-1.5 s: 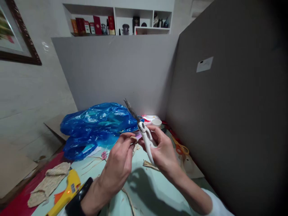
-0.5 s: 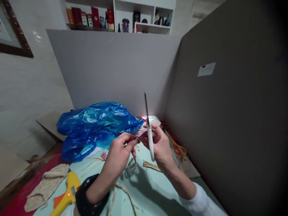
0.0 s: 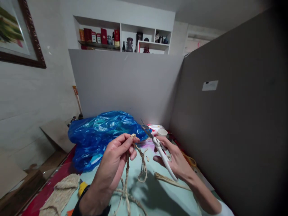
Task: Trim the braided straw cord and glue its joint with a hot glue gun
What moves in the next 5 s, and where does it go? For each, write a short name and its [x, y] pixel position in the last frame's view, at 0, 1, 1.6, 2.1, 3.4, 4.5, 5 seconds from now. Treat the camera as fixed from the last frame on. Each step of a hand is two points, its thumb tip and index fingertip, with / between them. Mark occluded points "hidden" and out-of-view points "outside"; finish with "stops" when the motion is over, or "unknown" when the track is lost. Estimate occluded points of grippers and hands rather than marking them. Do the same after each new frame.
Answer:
white-handled scissors: [156, 142] [155, 148] [154, 148] [157, 137] [190, 124] [154, 136] [157, 147]
braided straw cord: [133, 143] [143, 150] [144, 153] [145, 148] [152, 148] [150, 151] [138, 142]
left hand: [137, 136]/[137, 141] [146, 148]/[147, 148] [148, 149]/[145, 149] [145, 145]/[151, 145] [150, 153]/[154, 157] [154, 152]/[160, 160] [141, 148]/[146, 147]
right hand: [153, 157]/[154, 142] [161, 155]/[156, 138] [167, 156]/[156, 142] [152, 159]/[150, 144] [174, 141]/[175, 130] [152, 155]/[153, 144] [161, 159]/[157, 141]

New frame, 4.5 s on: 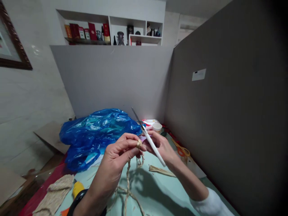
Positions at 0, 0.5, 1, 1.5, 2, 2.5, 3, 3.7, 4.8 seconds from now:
white-handled scissors: [144, 130] [146, 141] [148, 142] [150, 142] [150, 142] [154, 132] [157, 141] [157, 144] [173, 115]
braided straw cord: [139, 146] [124, 138] [125, 138] [125, 140] [126, 149] [129, 142] [130, 143] [129, 154] [142, 147]
left hand: [140, 146]/[145, 154] [128, 143]/[130, 141] [127, 144]/[128, 140] [129, 142]/[130, 140] [129, 140]/[129, 143] [130, 141]/[135, 148] [133, 144]/[138, 145] [133, 142]/[138, 147] [140, 152]/[142, 162]
right hand: [141, 149]/[144, 139] [151, 152]/[146, 135] [164, 150]/[149, 131] [165, 149]/[150, 133] [165, 143]/[152, 133] [155, 144]/[152, 135] [166, 147]/[155, 135] [165, 142]/[155, 137] [164, 131]/[163, 126]

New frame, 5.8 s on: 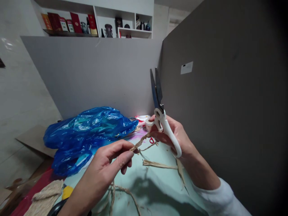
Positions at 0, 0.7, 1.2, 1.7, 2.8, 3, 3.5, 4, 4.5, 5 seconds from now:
white-handled scissors: [159, 114] [143, 120] [146, 121] [149, 129] [144, 124] [150, 120] [154, 118] [154, 120] [147, 126] [148, 126]
braided straw cord: [137, 146] [141, 153] [127, 144] [129, 141] [131, 142] [132, 143] [137, 148] [136, 150] [136, 153] [141, 155]
left hand: [136, 149]/[138, 154] [139, 156]/[145, 166] [132, 145]/[135, 152] [129, 143]/[134, 155] [126, 144]/[131, 146] [128, 142]/[132, 149] [132, 147]/[133, 157] [132, 149]/[134, 159] [128, 151]/[135, 158] [137, 154]/[138, 166]
right hand: [151, 134]/[151, 122] [142, 140]/[144, 136] [140, 138]/[142, 126] [133, 147]/[139, 128] [142, 148]/[141, 132] [145, 146]/[142, 132] [148, 143]/[146, 131] [148, 144]/[147, 131] [146, 151]/[146, 138] [148, 154]/[142, 136]

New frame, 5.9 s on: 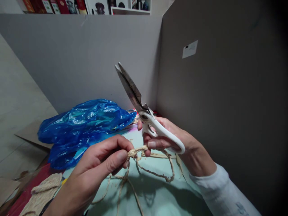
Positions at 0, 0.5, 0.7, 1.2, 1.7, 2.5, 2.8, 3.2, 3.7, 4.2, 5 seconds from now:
white-handled scissors: [145, 117] [145, 117] [148, 115] [160, 108] [164, 110] [163, 107] [163, 108] [158, 107] [160, 108] [156, 124] [160, 104]
braided straw cord: [134, 152] [125, 141] [124, 142] [133, 139] [141, 146] [142, 148] [138, 143] [140, 143] [139, 149] [129, 148] [140, 149]
left hand: [130, 146]/[133, 157] [109, 144]/[122, 142] [106, 145]/[119, 138] [120, 145]/[128, 141] [139, 145]/[141, 152] [141, 151]/[140, 152] [137, 146]/[136, 146] [137, 148]/[139, 147] [135, 146]/[136, 151] [123, 139]/[118, 155] [135, 144]/[139, 158]
right hand: [145, 149]/[141, 131] [148, 150]/[143, 129] [149, 149]/[144, 126] [154, 137]/[155, 114] [157, 136]/[156, 113] [155, 133]/[154, 114] [154, 135]/[154, 115] [153, 134]/[153, 117] [154, 135]/[153, 117] [154, 152]/[150, 128] [154, 132]/[154, 114]

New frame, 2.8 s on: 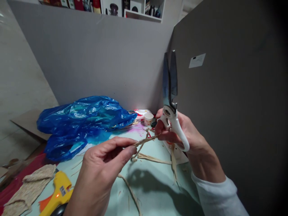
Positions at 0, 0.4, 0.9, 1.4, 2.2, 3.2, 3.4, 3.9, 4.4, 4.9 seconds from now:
white-handled scissors: [169, 112] [162, 111] [165, 112] [159, 126] [166, 108] [147, 115] [158, 105] [138, 118] [160, 103] [153, 109]
braided straw cord: [140, 143] [142, 143] [141, 149] [131, 147] [141, 149] [136, 145] [133, 140] [132, 141] [134, 139] [139, 145]
left hand: [139, 146]/[138, 145] [139, 147]/[141, 146] [138, 145]/[138, 150] [125, 137]/[119, 152] [138, 144]/[139, 158] [136, 140]/[141, 135] [133, 138]/[137, 132] [130, 142]/[136, 129] [134, 141]/[131, 138] [139, 145]/[139, 156]
right hand: [157, 137]/[159, 118] [155, 136]/[156, 120] [157, 137]/[157, 120] [155, 154]/[153, 129] [157, 134]/[158, 117] [143, 130]/[146, 121] [148, 124]/[155, 114] [128, 142]/[140, 126] [146, 129]/[151, 116] [147, 142]/[149, 122]

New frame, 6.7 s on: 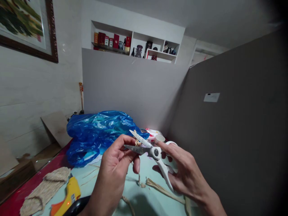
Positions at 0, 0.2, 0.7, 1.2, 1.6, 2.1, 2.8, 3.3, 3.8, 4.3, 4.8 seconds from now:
white-handled scissors: [156, 152] [155, 153] [155, 153] [155, 153] [162, 143] [190, 133] [186, 133] [191, 133] [181, 134] [190, 134] [163, 139]
braided straw cord: [137, 143] [137, 143] [137, 142] [137, 140] [142, 145] [159, 159] [158, 161] [158, 164] [159, 165] [161, 164] [159, 168]
left hand: [138, 145]/[140, 148] [137, 144]/[139, 149] [137, 146]/[139, 148] [137, 147]/[139, 152] [141, 148]/[143, 147] [157, 163]/[157, 175] [162, 165]/[160, 169] [154, 170]/[149, 184] [161, 170]/[162, 177] [161, 172]/[162, 175] [162, 174]/[168, 176]
right hand: [160, 165]/[155, 146] [163, 165]/[155, 146] [157, 164]/[153, 150] [160, 162]/[153, 153] [159, 159]/[157, 149] [173, 142]/[173, 137] [166, 149]/[172, 139] [174, 139]/[178, 137] [163, 143]/[169, 140] [172, 139]/[176, 139] [154, 148]/[155, 149]

